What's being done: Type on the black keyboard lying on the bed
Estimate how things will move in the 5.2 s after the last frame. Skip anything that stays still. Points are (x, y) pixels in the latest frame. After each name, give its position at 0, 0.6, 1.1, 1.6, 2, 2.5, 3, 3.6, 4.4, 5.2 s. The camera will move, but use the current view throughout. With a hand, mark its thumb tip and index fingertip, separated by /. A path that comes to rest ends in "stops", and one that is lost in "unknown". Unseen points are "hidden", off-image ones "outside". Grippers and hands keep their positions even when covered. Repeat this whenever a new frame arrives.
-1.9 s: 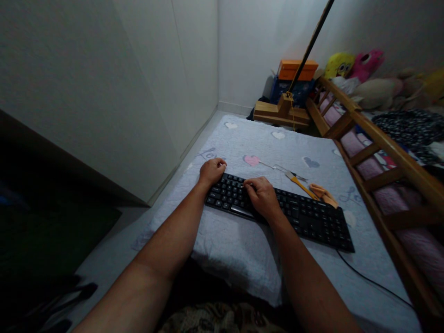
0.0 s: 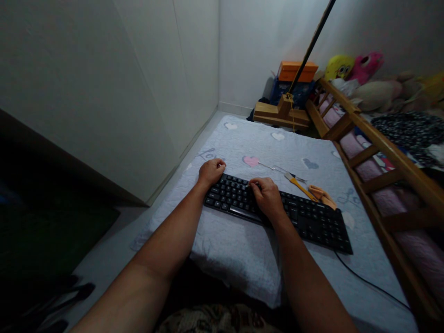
right hand: (252, 184)/(247, 185) (247, 184)/(242, 185) (246, 183)/(241, 184) (242, 182)/(237, 183) (244, 182)/(238, 183) (244, 183)/(239, 183) (241, 183)/(236, 184) (247, 183)/(242, 184) stops

